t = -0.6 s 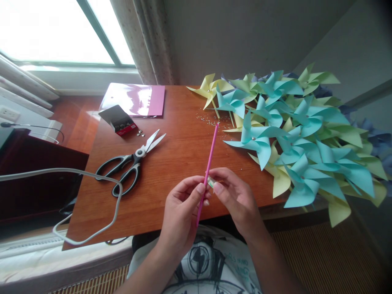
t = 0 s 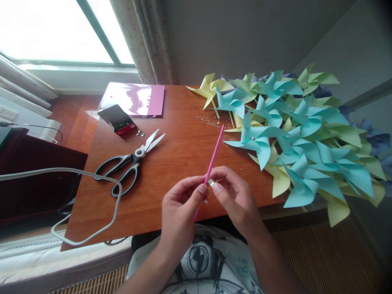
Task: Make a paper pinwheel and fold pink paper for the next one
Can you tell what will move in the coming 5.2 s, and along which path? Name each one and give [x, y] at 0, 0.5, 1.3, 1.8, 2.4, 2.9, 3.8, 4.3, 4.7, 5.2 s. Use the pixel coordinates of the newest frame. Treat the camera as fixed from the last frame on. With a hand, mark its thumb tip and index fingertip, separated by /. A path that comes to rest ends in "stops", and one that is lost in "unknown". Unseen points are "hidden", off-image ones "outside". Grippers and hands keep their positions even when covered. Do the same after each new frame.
pink paper stick: [209, 173] [209, 173] [210, 173] [214, 172] [209, 172] [210, 173] [214, 172] [215, 170] stops
left hand: [208, 186]/[206, 181] [208, 186]/[207, 180] [209, 185]/[206, 184] [212, 185]/[210, 190] [214, 192]/[209, 188] [213, 192]/[211, 189] [215, 190]/[219, 196] [214, 192]/[215, 190] [213, 191]/[212, 189] [214, 192]/[210, 188]

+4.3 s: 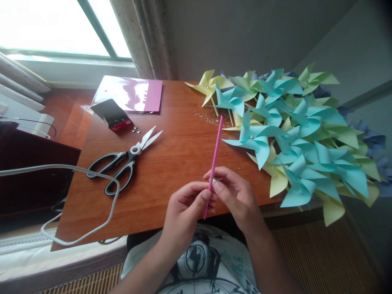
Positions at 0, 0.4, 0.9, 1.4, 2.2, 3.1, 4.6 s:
left hand: [211, 191]/[213, 190] [210, 190]/[210, 188] [211, 192]/[207, 187] [208, 191]/[207, 188] [207, 188]/[201, 185] [211, 187]/[212, 189] [214, 197]/[213, 195]

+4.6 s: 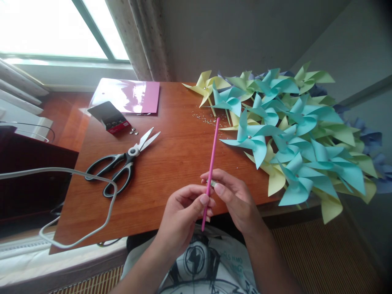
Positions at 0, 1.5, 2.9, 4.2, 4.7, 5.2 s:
pink paper stick: [210, 174] [206, 169] [208, 174] [205, 168] [199, 166] [181, 169]
small roll of clear tape: [214, 184] [217, 183] [214, 185] [216, 181] [212, 183] [198, 184]
left hand: [211, 197]/[210, 195] [215, 202]/[208, 194] [210, 196]/[212, 194] [211, 196]/[208, 191] [207, 194]/[205, 192] [188, 190]/[186, 188]
right hand: [215, 184]/[203, 179] [212, 186]/[204, 176] [215, 184]/[203, 181] [211, 182]/[205, 176] [206, 185]/[202, 176] [188, 194]/[190, 178]

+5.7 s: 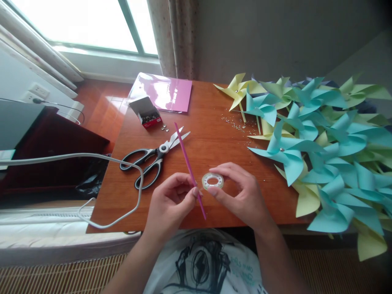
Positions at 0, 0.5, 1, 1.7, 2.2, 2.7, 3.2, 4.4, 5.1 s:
pink paper stick: [190, 171] [180, 167] [108, 173] [118, 175] [143, 167] [181, 165] [186, 159] [202, 167] [213, 168]
small roll of clear tape: [213, 181] [203, 178] [176, 197] [184, 201] [191, 191] [209, 181] [214, 173] [230, 179] [238, 185]
black and white scissors: [164, 149] [164, 149] [164, 149] [163, 149] [204, 155] [219, 155] [254, 177] [238, 216] [233, 209]
left hand: [201, 188]/[197, 186] [193, 180]/[190, 178] [151, 205]/[146, 197] [159, 211]/[154, 203] [173, 200]/[167, 193] [197, 187]/[193, 182] [202, 178]/[200, 176] [216, 181]/[211, 182] [225, 191]/[220, 190]
right hand: [208, 189]/[209, 176] [208, 177]/[203, 174] [154, 203]/[148, 200] [137, 206]/[138, 197] [207, 190]/[208, 196] [226, 180]/[233, 172] [265, 226]/[242, 203] [263, 255]/[239, 238] [253, 250]/[235, 237]

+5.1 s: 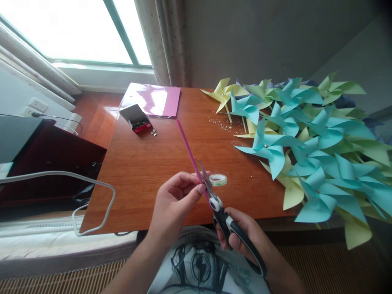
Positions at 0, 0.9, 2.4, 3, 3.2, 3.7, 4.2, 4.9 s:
pink paper stick: [195, 166] [193, 166] [123, 157] [166, 159] [171, 161] [198, 173] [208, 187] [185, 173]
small roll of clear tape: [217, 180] [214, 176] [168, 168] [194, 170] [196, 171] [204, 171] [203, 170] [205, 176]
black and white scissors: [215, 203] [216, 203] [196, 158] [229, 153] stops
left hand: [206, 186]/[201, 185] [203, 184]/[200, 183] [155, 179]/[149, 182] [184, 180]/[179, 179] [187, 181]/[183, 181] [202, 198]/[202, 194] [205, 206]/[208, 201] [200, 196]/[196, 193]
right hand: [229, 238]/[220, 231] [232, 236]/[222, 232] [205, 180]/[208, 168] [233, 174]/[241, 164] [235, 175]/[242, 166] [203, 180]/[205, 167] [208, 177]/[205, 170] [208, 182]/[205, 175]

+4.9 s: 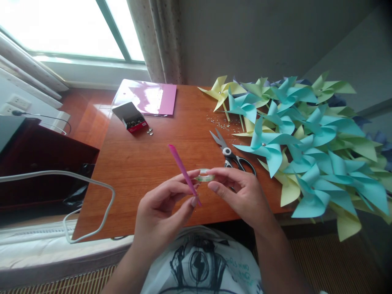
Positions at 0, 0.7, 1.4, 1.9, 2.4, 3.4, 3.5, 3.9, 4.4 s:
pink paper stick: [185, 175] [169, 163] [153, 156] [158, 156] [185, 163] [195, 164] [194, 164] [201, 167] [219, 171]
small roll of clear tape: [205, 176] [199, 178] [164, 124] stops
left hand: [201, 197]/[197, 195] [187, 184]/[183, 185] [166, 169]/[165, 168] [171, 170]/[171, 166] [197, 177]/[195, 175] [204, 180]/[202, 178] [202, 180]/[199, 177] [207, 185]/[203, 184] [214, 194]/[216, 188]
right hand: [209, 183]/[205, 175] [205, 184]/[201, 184] [164, 128]/[163, 127] [184, 164]/[184, 169] [205, 188]/[200, 196] [212, 189]/[211, 190] [230, 176]/[228, 172] [225, 177]/[222, 174] [216, 174]/[214, 176]

